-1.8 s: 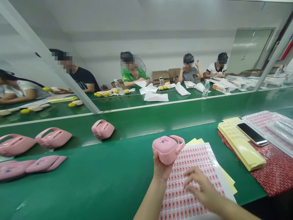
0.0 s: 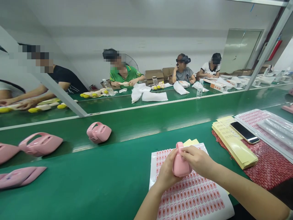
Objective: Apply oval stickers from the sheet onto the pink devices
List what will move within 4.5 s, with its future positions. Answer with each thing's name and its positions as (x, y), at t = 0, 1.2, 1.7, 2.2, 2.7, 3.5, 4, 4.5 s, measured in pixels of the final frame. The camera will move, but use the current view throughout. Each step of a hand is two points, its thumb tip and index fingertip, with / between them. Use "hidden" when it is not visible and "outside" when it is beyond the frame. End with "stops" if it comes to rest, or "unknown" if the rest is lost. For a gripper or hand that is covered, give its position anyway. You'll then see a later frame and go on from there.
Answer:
pink device with handle: (181, 163) (180, 162) (180, 163) (181, 163) (178, 127) (182, 113) stops
left hand: (182, 173)/(177, 150) (183, 172)/(177, 150) (182, 172)/(177, 151) (183, 175)/(173, 151) (181, 164)/(178, 152) (180, 166)/(181, 162) unknown
right hand: (185, 156)/(178, 157) (182, 162)/(176, 152) (176, 159)/(175, 144) (180, 143)/(177, 146) (180, 122)/(182, 122) (209, 132)/(209, 130) (234, 136)/(233, 140) (234, 134)/(234, 136)

